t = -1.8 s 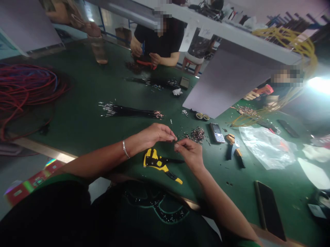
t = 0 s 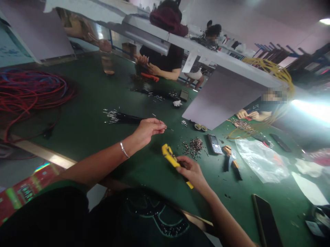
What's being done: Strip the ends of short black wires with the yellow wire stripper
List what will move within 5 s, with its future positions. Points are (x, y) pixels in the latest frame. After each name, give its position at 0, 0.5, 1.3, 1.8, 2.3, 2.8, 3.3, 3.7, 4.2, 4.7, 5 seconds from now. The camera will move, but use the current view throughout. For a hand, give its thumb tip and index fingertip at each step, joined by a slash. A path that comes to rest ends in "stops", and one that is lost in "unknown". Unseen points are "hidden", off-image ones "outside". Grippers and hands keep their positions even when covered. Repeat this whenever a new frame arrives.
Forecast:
yellow and black wire stripper: (172, 158) (197, 142) (185, 146) (187, 147) (185, 146) (187, 146) (186, 146) (186, 147) (185, 145) (185, 145) (200, 146)
short black wire: (169, 129) (175, 130) (178, 141) (179, 144) (182, 144) (181, 147) (181, 146) (181, 146) (181, 144) (182, 144) (185, 141)
left hand: (166, 126)/(163, 125) (174, 129)/(170, 128) (179, 140)/(176, 139) (179, 143)/(177, 142) (181, 144)/(177, 141) (182, 145)/(179, 141) (182, 145)/(180, 142) (182, 145)/(179, 142) (184, 144)/(180, 143) (183, 144)/(180, 142) (182, 138)/(179, 138)
right hand: (178, 167)/(176, 160) (200, 153)/(187, 142) (184, 158)/(177, 149) (182, 165)/(182, 159) (181, 163)/(181, 147) (182, 161)/(186, 146) (182, 159)/(185, 148) (183, 159)/(184, 150) (182, 158)/(183, 152) (181, 157)/(182, 152) (189, 155)/(188, 150)

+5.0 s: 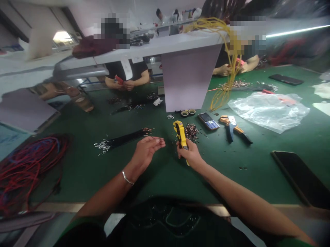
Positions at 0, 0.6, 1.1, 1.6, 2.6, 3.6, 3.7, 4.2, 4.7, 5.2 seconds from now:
yellow and black wire stripper: (181, 137) (170, 147) (169, 148) (170, 148) (170, 150) (168, 151) (168, 151) (164, 153) (168, 152) (167, 154)
short black wire: (164, 141) (157, 139) (156, 141) (156, 141) (156, 141) (156, 140) (156, 140) (152, 141) stops
left hand: (159, 140)/(157, 141) (151, 136)/(151, 136) (152, 137)/(151, 138) (152, 138)/(151, 139) (152, 138)/(152, 138) (154, 137)/(154, 138) (154, 137)/(154, 138) (154, 138)/(153, 138) (155, 138)/(153, 141) (152, 138)/(150, 143)
right hand: (178, 150)/(176, 144) (176, 166)/(165, 156) (175, 168)/(164, 158) (175, 168)/(165, 158) (173, 168)/(169, 161) (171, 169)/(168, 161) (171, 169)/(168, 161) (170, 171)/(168, 163) (171, 171)/(169, 163) (169, 175)/(166, 166)

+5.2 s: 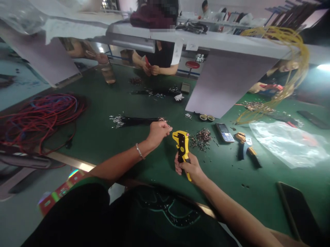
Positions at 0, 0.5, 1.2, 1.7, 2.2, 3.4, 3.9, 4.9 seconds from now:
yellow and black wire stripper: (183, 148) (179, 149) (179, 152) (178, 153) (187, 152) (193, 139) (195, 138) (197, 137)
short black wire: (172, 130) (170, 129) (170, 128) (171, 128) (159, 116) (180, 133) (189, 141) (190, 144)
left hand: (171, 128)/(168, 132) (170, 128)/(167, 132) (170, 127)/(167, 132) (169, 126)/(167, 131) (158, 115)/(157, 118) (179, 132)/(180, 132) (185, 140)/(187, 140) (189, 145)/(187, 143)
right hand: (179, 166)/(178, 157) (176, 168)/(175, 159) (175, 171)/(174, 162) (174, 173)/(173, 162) (179, 171)/(178, 160) (193, 159)/(183, 145) (186, 152)/(185, 145) (191, 152)/(190, 143)

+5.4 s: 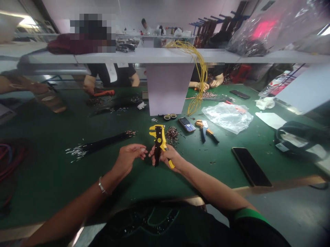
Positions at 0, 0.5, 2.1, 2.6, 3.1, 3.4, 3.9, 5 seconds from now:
yellow and black wire stripper: (159, 141) (160, 140) hidden (155, 149) (156, 146) (155, 153) (155, 158) (159, 159)
short black wire: (147, 156) (148, 154) (146, 151) (146, 151) (144, 159) (143, 164) (142, 172) (135, 174)
left hand: (147, 150)/(146, 148) (148, 152)/(148, 150) (186, 187)/(198, 179) (188, 200)/(199, 192) (162, 162)/(165, 169) (142, 154)/(146, 156) (142, 173)/(144, 174) (138, 177)/(139, 174)

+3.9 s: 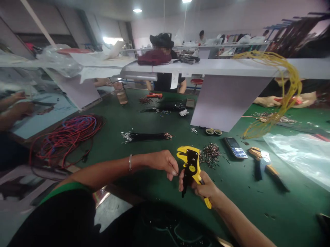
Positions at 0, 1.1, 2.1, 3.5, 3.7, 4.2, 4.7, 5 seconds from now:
short black wire: (177, 176) (170, 175) (181, 171) (177, 149) (177, 151) (177, 154) stops
left hand: (177, 177)/(177, 178) (171, 178)/(172, 176) (178, 173)/(182, 177) (176, 152)/(178, 152) (177, 153)/(178, 153) (177, 155)/(178, 156) stops
right hand: (197, 195)/(181, 179) (197, 198)/(187, 186) (200, 187)/(186, 177) (196, 183)/(186, 170) (196, 184)/(184, 171) (194, 185)/(184, 173) (192, 186)/(183, 174) (192, 187)/(183, 176)

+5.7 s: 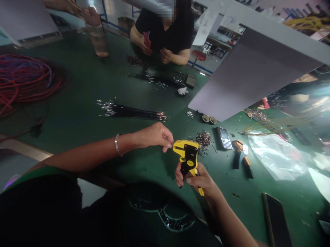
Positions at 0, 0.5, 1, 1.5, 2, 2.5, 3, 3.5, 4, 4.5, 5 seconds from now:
yellow and black wire stripper: (190, 162) (188, 162) (186, 161) (182, 158) (185, 156) (183, 154) (186, 153) (187, 153) (189, 154) (194, 154) (190, 157)
short black wire: (173, 147) (172, 146) (171, 143) (170, 142) (170, 138) (168, 138) (171, 138) (172, 138) (170, 136) (172, 136) (173, 139)
left hand: (172, 147)/(172, 149) (170, 147)/(170, 148) (168, 145)/(168, 148) (166, 143)/(167, 146) (165, 141)/(166, 144) (166, 140)/(166, 143) (167, 141)/(167, 143) (167, 140)/(168, 143) (167, 137)/(167, 140) (169, 136)/(170, 140) (170, 138)/(171, 141)
right hand: (186, 182)/(179, 171) (184, 181)/(180, 173) (180, 178)/(179, 172) (177, 174)/(177, 168) (179, 173)/(179, 166) (181, 171)/(180, 163) (182, 168)/(181, 161) (182, 167)/(182, 161) (185, 173)/(183, 163) (191, 175)/(184, 161) (188, 178)/(181, 164)

